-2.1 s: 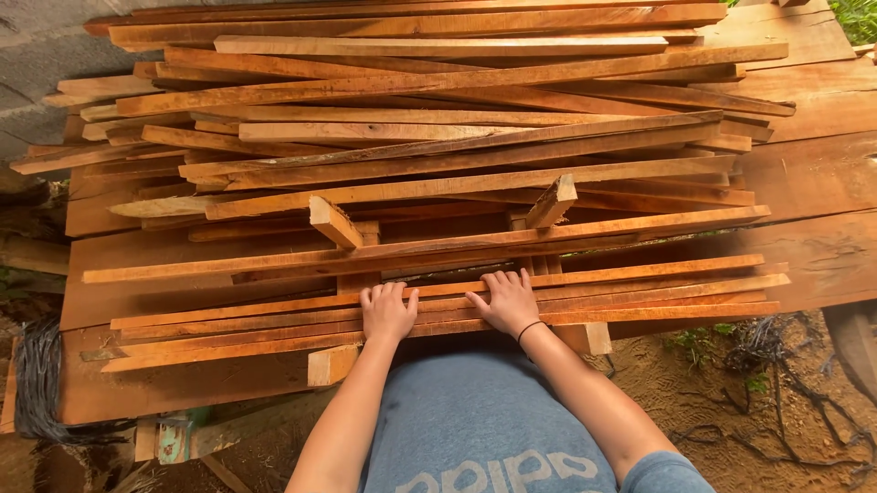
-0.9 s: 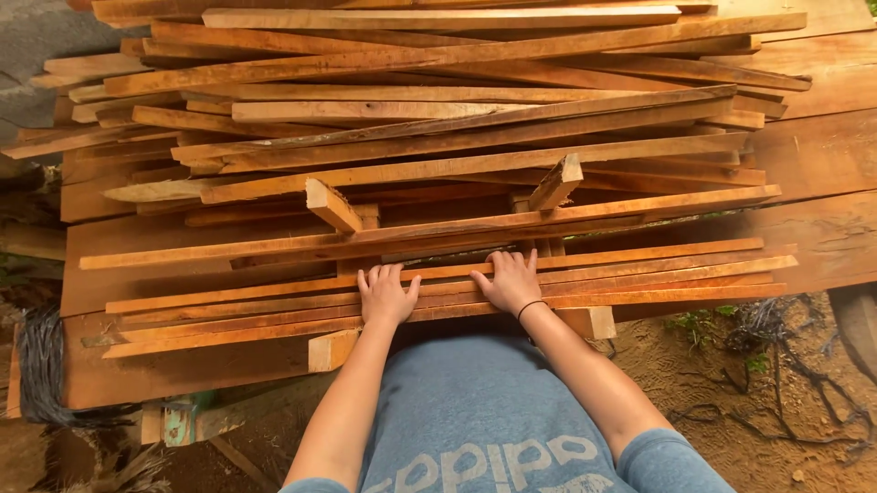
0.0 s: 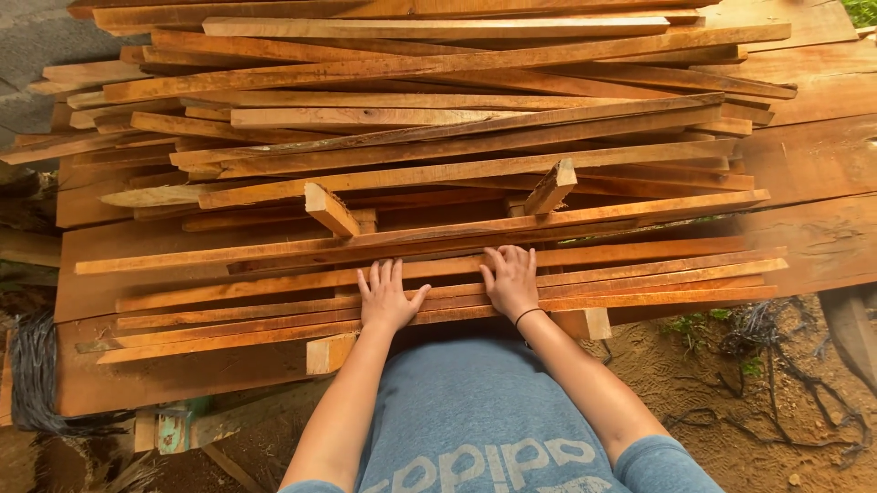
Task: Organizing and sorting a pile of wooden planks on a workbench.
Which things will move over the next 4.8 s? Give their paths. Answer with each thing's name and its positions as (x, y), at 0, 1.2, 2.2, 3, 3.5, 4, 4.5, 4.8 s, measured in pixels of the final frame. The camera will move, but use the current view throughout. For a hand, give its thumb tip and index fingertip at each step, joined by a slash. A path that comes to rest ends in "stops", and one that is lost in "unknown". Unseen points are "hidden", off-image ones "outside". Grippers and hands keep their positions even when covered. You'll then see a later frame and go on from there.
shorter tapered wooden slat: (436, 248) (436, 248) (434, 269) (440, 297) (442, 299) stops
left hand: (424, 286)/(398, 263) (416, 279)/(405, 265) (421, 277)/(399, 264) (412, 290)/(404, 303) (410, 299)/(410, 295) (423, 309)/(418, 300) (418, 273)/(412, 267) (421, 273)/(396, 242)
right hand: (480, 269)/(487, 250) (471, 275)/(482, 246) (463, 276)/(486, 254) (478, 294)/(486, 288) (469, 306)/(479, 286) (464, 326)/(469, 292) (470, 274)/(477, 253) (465, 273)/(483, 235)

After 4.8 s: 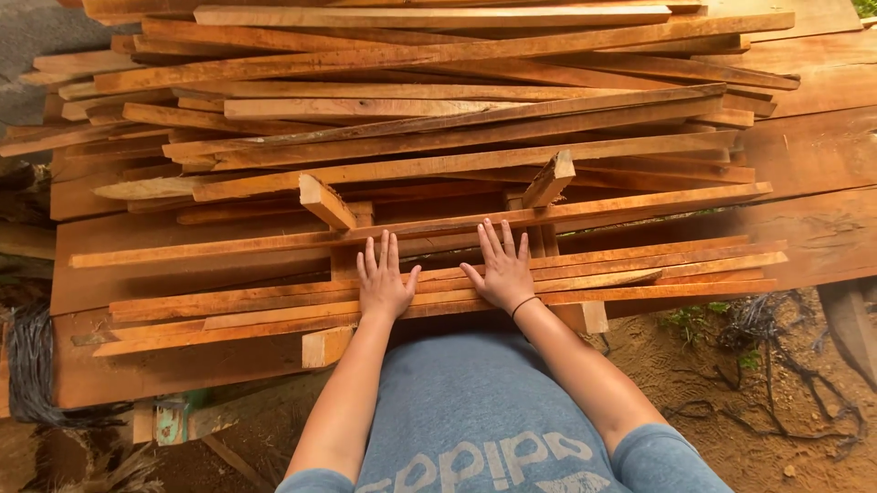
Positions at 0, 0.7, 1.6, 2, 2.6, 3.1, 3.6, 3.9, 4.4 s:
long thick pale wooden slat: (428, 231) (428, 239) (434, 261) (435, 263) (439, 279) stops
left hand: (417, 267)/(392, 236) (407, 269)/(392, 241) (412, 269)/(397, 262) (409, 270)/(398, 255) (413, 284)/(399, 268) (412, 290)/(402, 276) (415, 290)/(407, 276) stops
right hand: (461, 267)/(480, 229) (464, 269)/(480, 234) (464, 268)/(482, 253) (462, 269)/(480, 248) (467, 280)/(476, 264) (462, 288)/(473, 259) (466, 284)/(473, 262) (458, 282)/(473, 267) (463, 288)/(470, 267)

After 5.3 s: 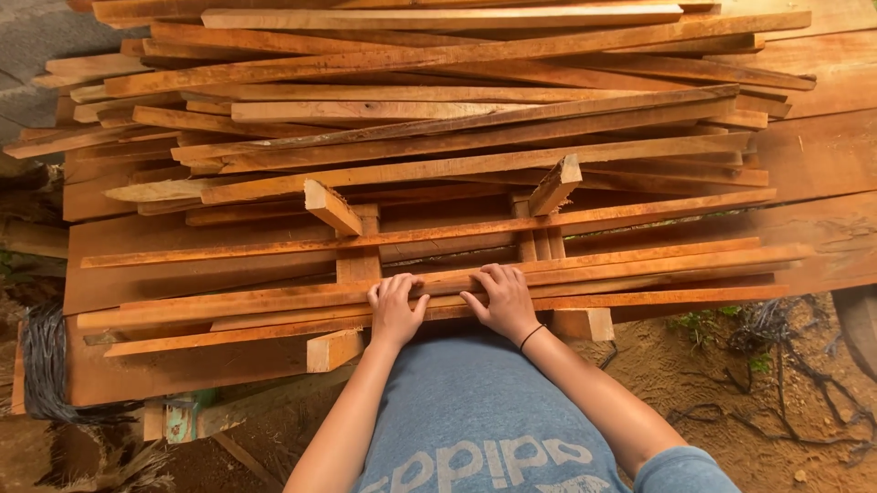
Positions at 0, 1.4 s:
long thin reddish wooden slat: (432, 231) (430, 254)
left hand: (428, 296)/(422, 283) (415, 254)/(394, 244)
right hand: (465, 295)/(473, 276) (465, 255)/(489, 226)

